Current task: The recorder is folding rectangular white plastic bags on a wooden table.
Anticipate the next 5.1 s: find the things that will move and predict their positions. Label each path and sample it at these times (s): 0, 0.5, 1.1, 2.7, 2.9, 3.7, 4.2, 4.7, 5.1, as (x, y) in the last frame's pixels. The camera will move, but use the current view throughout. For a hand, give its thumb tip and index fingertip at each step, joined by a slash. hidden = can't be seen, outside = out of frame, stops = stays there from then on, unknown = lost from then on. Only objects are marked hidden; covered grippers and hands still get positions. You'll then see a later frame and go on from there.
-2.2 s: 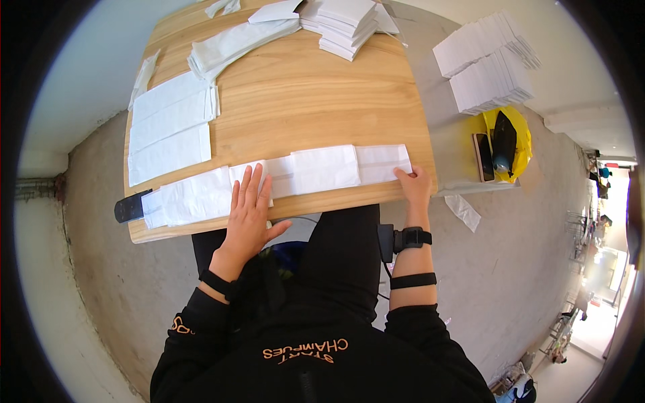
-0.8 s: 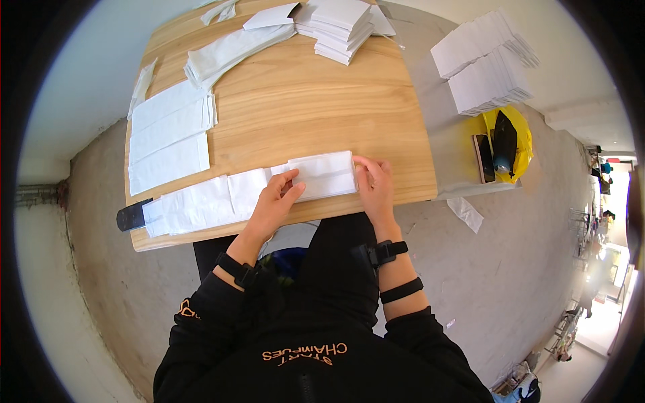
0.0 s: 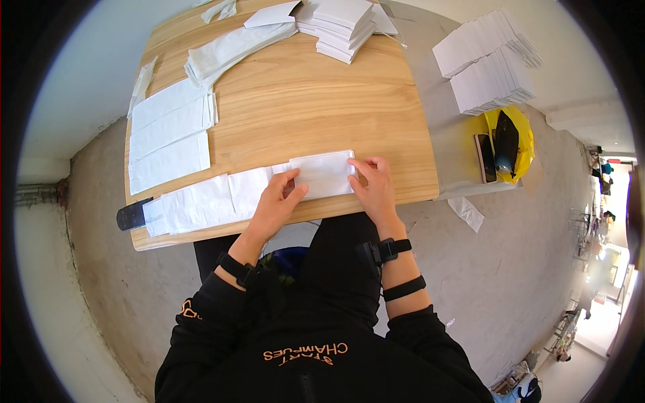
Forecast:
white plastic bag: (324, 174) (331, 174) (346, 169) (346, 169) (346, 169) hidden hidden hidden hidden
white plastic bag: (249, 191) (250, 193) (255, 193) (229, 189) (268, 192) (325, 175) (328, 175) (308, 178) (308, 177)
left hand: (305, 188)/(298, 173) (334, 210)/(320, 163) (332, 205)/(317, 161) (280, 210)/(266, 185) (279, 213)/(254, 176) (277, 201)/(278, 195) (279, 201)/(277, 194) (279, 200)/(277, 194) (265, 196)/(262, 191)
right hand: (352, 179)/(352, 161) (352, 180)/(353, 162) (320, 164)/(326, 142) (273, 188)/(273, 182) (303, 179)/(300, 172) (403, 157)/(402, 151) (399, 158)/(404, 148) (323, 175)/(320, 164) (309, 186)/(305, 169)

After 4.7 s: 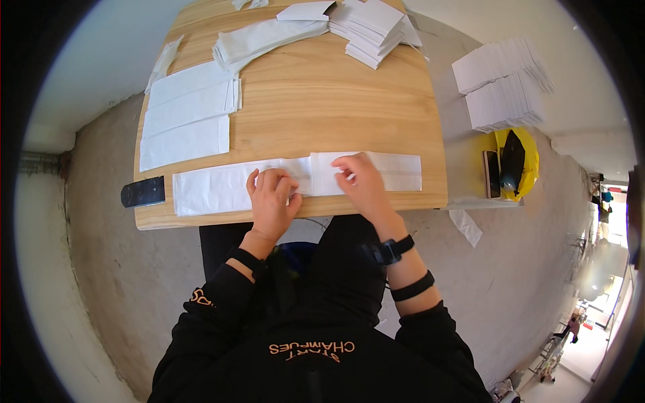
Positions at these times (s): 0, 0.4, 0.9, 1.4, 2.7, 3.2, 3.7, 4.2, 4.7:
white plastic bag: (328, 174) (328, 173) (333, 173) (349, 171) stops
left hand: (294, 193)/(294, 187) (281, 187)/(279, 182) (269, 184)/(265, 188) (344, 191)/(337, 180) (336, 214)/(324, 166) (271, 215)/(269, 185) (249, 222)/(237, 180) (250, 206)/(251, 197) (249, 200)/(249, 196)
right hand: (341, 173)/(340, 162) (325, 182)/(322, 166) (317, 187)/(316, 162) (349, 161)/(352, 158) (371, 179)/(373, 162) (368, 180)/(371, 167) (346, 196)/(347, 185) (324, 200)/(323, 187) (306, 206)/(306, 193)

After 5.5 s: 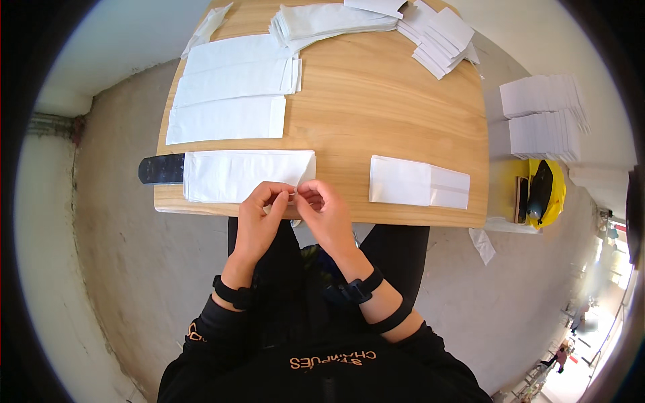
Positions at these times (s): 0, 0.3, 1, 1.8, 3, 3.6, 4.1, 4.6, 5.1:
white plastic bag: (411, 182) (411, 182) (411, 182) (411, 182) (411, 182) (411, 182) (411, 182) (411, 182) (452, 188)
white plastic bag: (248, 174) (249, 174) (247, 175) (250, 175) (311, 178) (344, 180) (326, 173) stops
left hand: (285, 194)/(287, 189) (289, 197)/(291, 192) (296, 202)/(295, 195) (256, 190)/(261, 189) (159, 174)/(164, 163) (340, 220)/(347, 171) unknown
right hand: (297, 196)/(299, 192) (299, 199)/(300, 193) (306, 199)/(303, 196) (306, 198)/(313, 186) (428, 190)/(429, 187) (428, 191)/(432, 188) (426, 191)/(433, 185) (454, 201)/(477, 196) (456, 197)/(459, 197)

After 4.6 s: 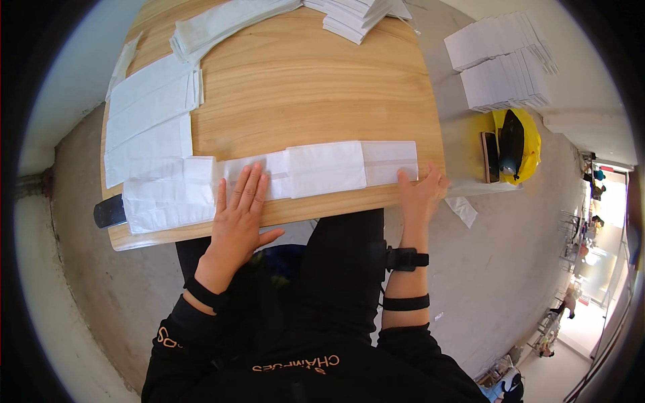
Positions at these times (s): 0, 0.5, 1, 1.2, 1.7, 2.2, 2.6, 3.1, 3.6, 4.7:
white plastic bag: (389, 162) (390, 161) (333, 154) (326, 160) (326, 167) (325, 167) (335, 167) (321, 168) (306, 168) (306, 168)
white plastic bag: (248, 178) (248, 179) (247, 179) (247, 179) (247, 179) (247, 179) (250, 179) (249, 178) (254, 178) (215, 180)
right hand: (404, 173)/(430, 162) (405, 168)/(410, 167) (318, 184)/(327, 175) (318, 186)/(324, 174) (361, 168)/(360, 152) (358, 169)/(360, 150) (359, 170)/(361, 151) (323, 149)/(335, 125) (330, 149)/(339, 125) (311, 162)/(315, 145)

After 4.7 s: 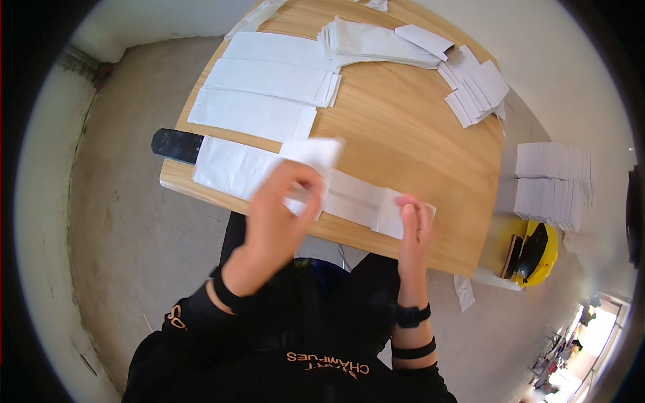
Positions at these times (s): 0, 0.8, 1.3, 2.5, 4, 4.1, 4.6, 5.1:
white plastic bag: (338, 186) (417, 218) (412, 220) (429, 225) (411, 219) (407, 218) (411, 220) (414, 221)
left hand: (315, 188)/(313, 183) (347, 216)/(346, 172) (356, 215)/(364, 207) (354, 222)/(361, 219) (381, 253)/(395, 239) (367, 238)/(380, 212) (379, 261)/(391, 208) (378, 260)/(394, 209)
right hand: (402, 209)/(406, 195) (469, 237)/(463, 228) (464, 243)/(458, 234) (396, 215)/(398, 205) (417, 217)/(431, 206) (415, 217)/(431, 206) (418, 223)/(434, 210) (419, 240)/(428, 221)

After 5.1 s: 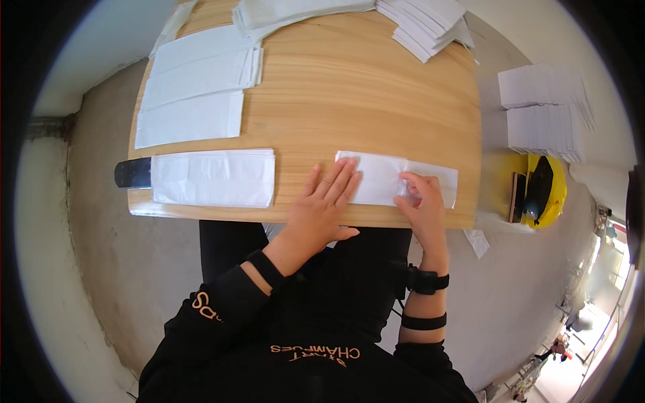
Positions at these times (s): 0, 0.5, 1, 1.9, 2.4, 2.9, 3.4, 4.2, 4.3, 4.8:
white plastic bag: (213, 178) (213, 178) (210, 177) (211, 176) (210, 177) (219, 180) (233, 182) (232, 184) (232, 184) (241, 187)
left hand: (355, 232)/(357, 172) (257, 211)/(256, 193) (251, 204)/(252, 195) (251, 202)/(251, 199) (254, 206)/(255, 202) (257, 208)/(254, 203) (277, 206)/(275, 201) (271, 200)/(270, 181) (269, 200)/(268, 182) (230, 204)/(230, 195)
right hand: (398, 200)/(403, 176) (396, 195)/(402, 178) (356, 210)/(358, 194) (315, 216)/(315, 202) (291, 213)/(292, 203) (268, 213)/(273, 204) (283, 201)/(284, 198) (290, 206)/(295, 203) (290, 206)/(296, 203) (291, 191)/(302, 187)

